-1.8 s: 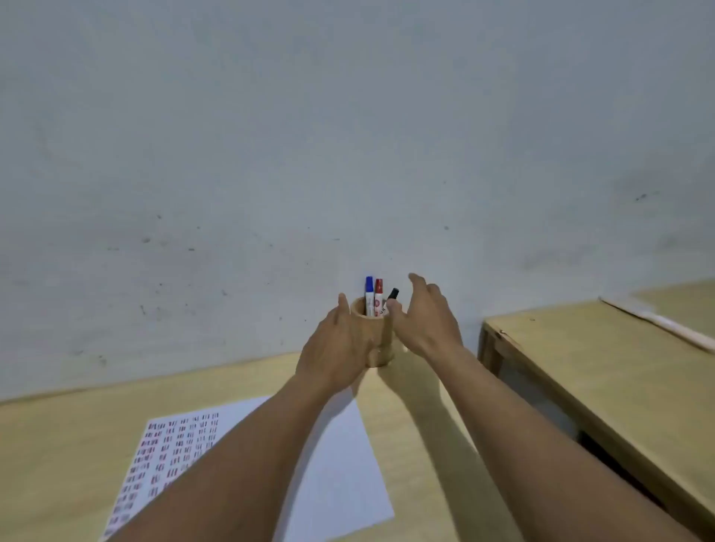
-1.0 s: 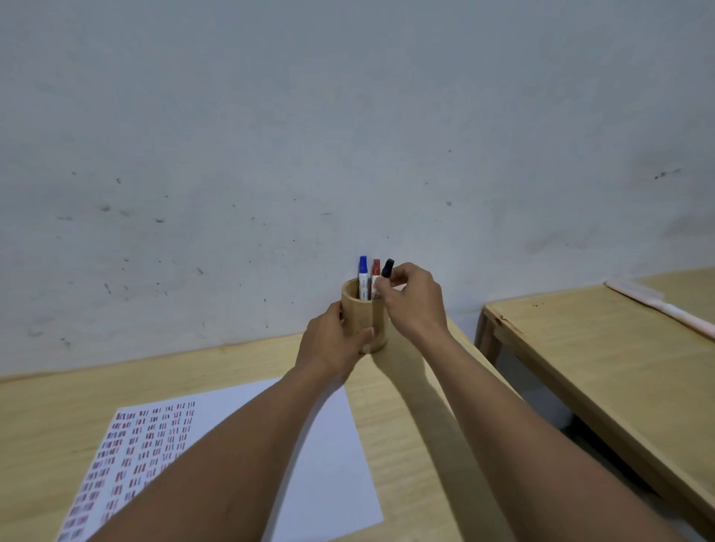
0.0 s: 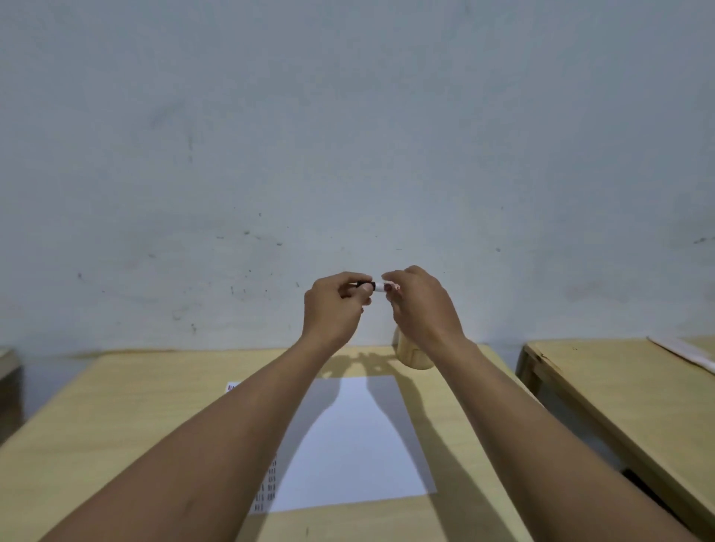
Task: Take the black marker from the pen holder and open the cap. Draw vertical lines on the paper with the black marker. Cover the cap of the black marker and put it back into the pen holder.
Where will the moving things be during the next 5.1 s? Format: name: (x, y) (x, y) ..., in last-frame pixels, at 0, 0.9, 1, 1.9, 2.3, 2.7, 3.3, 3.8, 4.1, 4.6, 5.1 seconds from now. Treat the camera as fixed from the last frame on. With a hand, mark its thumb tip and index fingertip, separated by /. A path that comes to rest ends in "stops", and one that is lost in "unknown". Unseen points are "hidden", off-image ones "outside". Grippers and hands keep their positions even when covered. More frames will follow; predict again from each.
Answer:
black marker: (387, 287) (344, 313) (336, 320) (307, 346) (306, 359) (308, 362) (311, 360) (303, 353) (295, 354) (310, 334) (323, 326)
black marker cap: (366, 286) (267, 330) (246, 345) (202, 384) (202, 384) (202, 384) (202, 384) (201, 385) (216, 372) (260, 332) (272, 330)
left hand: (366, 287)/(372, 283) (269, 327)/(264, 322) (246, 341)/(245, 333) (182, 401)/(179, 376) (190, 415)/(197, 388) (192, 417)/(198, 391) (193, 418)/(197, 393) (205, 385)/(209, 367) (212, 365)/(220, 363) (262, 325)/(267, 323) (276, 318)/(280, 318)
right hand: (391, 287)/(381, 276) (319, 312)/(315, 318) (310, 320)/(306, 326) (292, 357)/(290, 367) (294, 367)/(296, 379) (297, 372)/(302, 388) (298, 366)/(300, 380) (294, 351)/(290, 358) (292, 348)/(284, 355) (306, 322)/(299, 328) (319, 312)/(309, 322)

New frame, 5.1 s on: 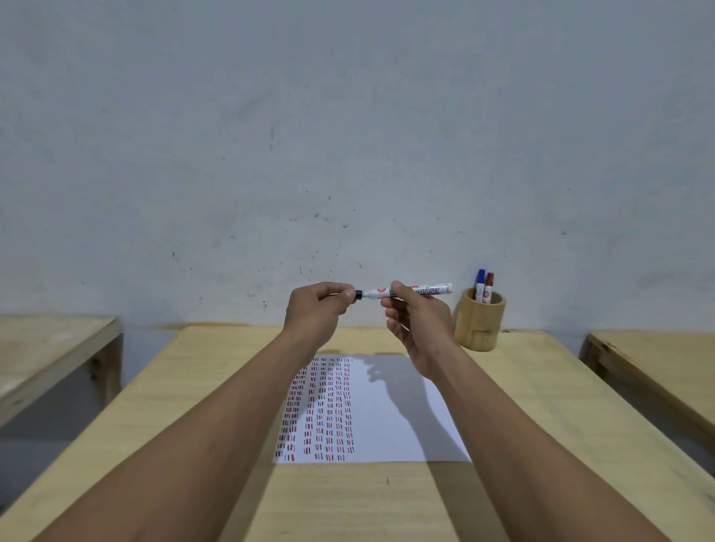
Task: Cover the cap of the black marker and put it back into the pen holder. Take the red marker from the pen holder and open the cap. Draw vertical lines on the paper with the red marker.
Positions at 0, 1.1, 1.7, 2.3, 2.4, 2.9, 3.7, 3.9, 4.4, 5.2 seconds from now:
black marker: (404, 292) (431, 284) (502, 272) (481, 289) (481, 289) (492, 297) stops
black marker cap: (356, 295) (410, 271) (507, 237) (483, 276) (483, 277) (497, 286) stops
red marker: (487, 294) (487, 294) (487, 294) (487, 294) (487, 294) (485, 291) (508, 258) (489, 256) (449, 276) (417, 294)
red marker cap: (489, 278) (489, 278) (489, 278) (489, 278) (489, 278) (488, 279) (510, 227) (479, 237) (433, 269) (361, 293)
left hand: (353, 289)/(356, 289) (404, 264)/(404, 261) (464, 301)/(448, 283) (484, 326)/(471, 306) (481, 328)/(472, 307) (494, 325)/(473, 303) (479, 310)/(450, 285) (450, 271)/(447, 256) (429, 266)/(434, 263) (355, 284)/(362, 290)
right hand: (392, 285)/(382, 294) (425, 286)/(418, 282) (501, 259)/(498, 257) (476, 290)/(475, 299) (481, 292)/(476, 299) (485, 298)/(486, 292) (512, 243)/(505, 238) (490, 250)/(482, 246) (458, 271)/(456, 261) (388, 286)/(383, 293)

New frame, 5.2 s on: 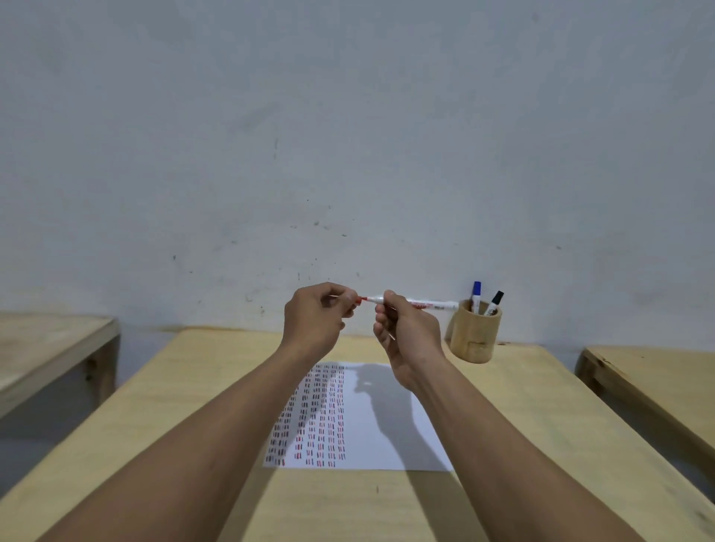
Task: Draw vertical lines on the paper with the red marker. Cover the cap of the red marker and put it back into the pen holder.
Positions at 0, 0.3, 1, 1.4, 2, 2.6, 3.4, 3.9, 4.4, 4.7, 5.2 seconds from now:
red marker: (411, 303) (387, 312) (378, 314) (379, 331) (377, 340) (374, 341) (378, 330) (385, 325) (410, 314) (414, 309) (417, 304)
red marker cap: (356, 301) (302, 338) (279, 358) (278, 362) (278, 362) (278, 362) (278, 360) (322, 323) (366, 314) (374, 307) (405, 290)
left hand: (351, 292)/(358, 297) (302, 333)/(299, 329) (273, 359)/(273, 340) (266, 385)/(268, 365) (269, 386)/(271, 361) (273, 386)/(271, 362) (279, 360)/(280, 352) (318, 318)/(320, 313) (359, 311)/(363, 309) (367, 303)/(371, 302) (399, 278)/(403, 276)
right hand: (383, 294)/(378, 301) (360, 310)/(357, 316) (353, 317)/(351, 324) (359, 340)/(359, 347) (357, 354)/(361, 367) (357, 357)/(360, 369) (363, 331)/(359, 339) (367, 323)/(364, 330) (387, 307)/(383, 315) (391, 300)/(387, 309) (416, 310)/(412, 310)

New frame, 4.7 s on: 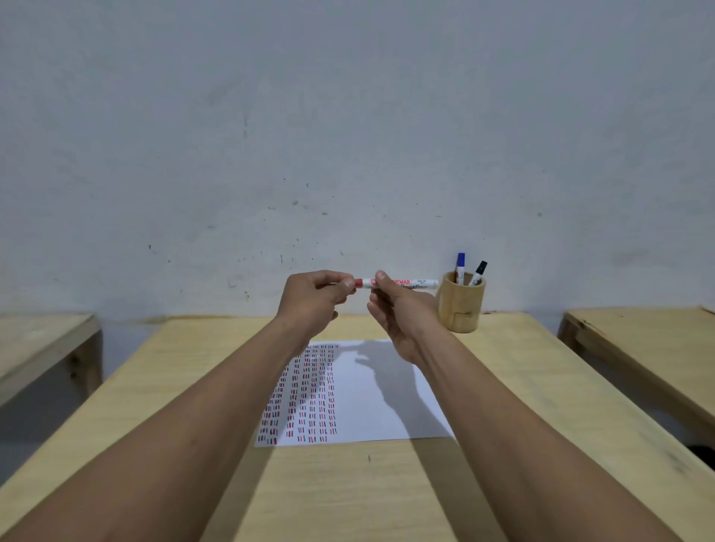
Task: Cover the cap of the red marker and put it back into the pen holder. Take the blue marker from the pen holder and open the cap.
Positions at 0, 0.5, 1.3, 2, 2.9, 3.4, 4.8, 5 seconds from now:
red marker: (398, 283) (400, 277) (481, 251) (458, 279) stops
red marker cap: (357, 283) (386, 264) (493, 224) (458, 270) stops
blue marker: (459, 275) (459, 275) (459, 275) (462, 271) (470, 252) (449, 250) (385, 272) (372, 279)
blue marker cap: (460, 259) (460, 259) (460, 259) (462, 258) (476, 223) (437, 234) (306, 281) (278, 311)
left hand: (350, 280)/(355, 278) (382, 253)/(386, 250) (470, 294)/(444, 277) (470, 303)/(457, 289) (460, 305)/(445, 281) (426, 242)/(422, 232) (315, 280)/(310, 277) (282, 314)/(282, 306)
right hand: (375, 275)/(372, 285) (400, 284)/(397, 284) (483, 241)/(487, 237) (467, 269)/(459, 271) (476, 235)/(478, 237) (451, 244)/(448, 242) (359, 267)/(354, 275) (346, 279)/(341, 286)

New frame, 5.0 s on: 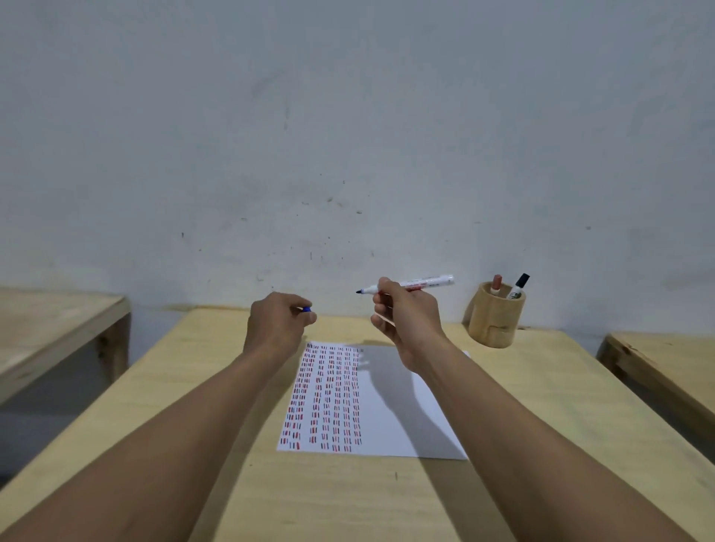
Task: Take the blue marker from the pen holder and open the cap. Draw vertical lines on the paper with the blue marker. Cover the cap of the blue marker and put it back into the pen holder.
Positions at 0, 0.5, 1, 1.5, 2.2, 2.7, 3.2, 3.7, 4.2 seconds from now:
blue marker: (407, 285) (397, 294) (395, 323) (396, 328) (401, 321) (405, 313) (416, 299) (436, 285) (440, 277)
blue marker cap: (306, 310) (295, 340) (294, 343) (294, 343) (294, 343) (295, 337) (359, 296) (388, 284) (404, 271)
left hand: (310, 314)/(310, 305) (297, 340)/(292, 321) (278, 356)/(276, 335) (283, 359)/(278, 335) (277, 353)/(272, 331) (297, 337)/(300, 334) (354, 287)/(357, 291) (385, 274)/(388, 280) (398, 259)/(400, 265)
right hand: (380, 282)/(374, 289) (372, 294)/(367, 300) (372, 330)/(375, 342) (377, 336)/(383, 353) (377, 326)/(379, 339) (389, 314)/(382, 321) (397, 292)/(391, 299) (411, 274)/(407, 284) (426, 270)/(463, 259)

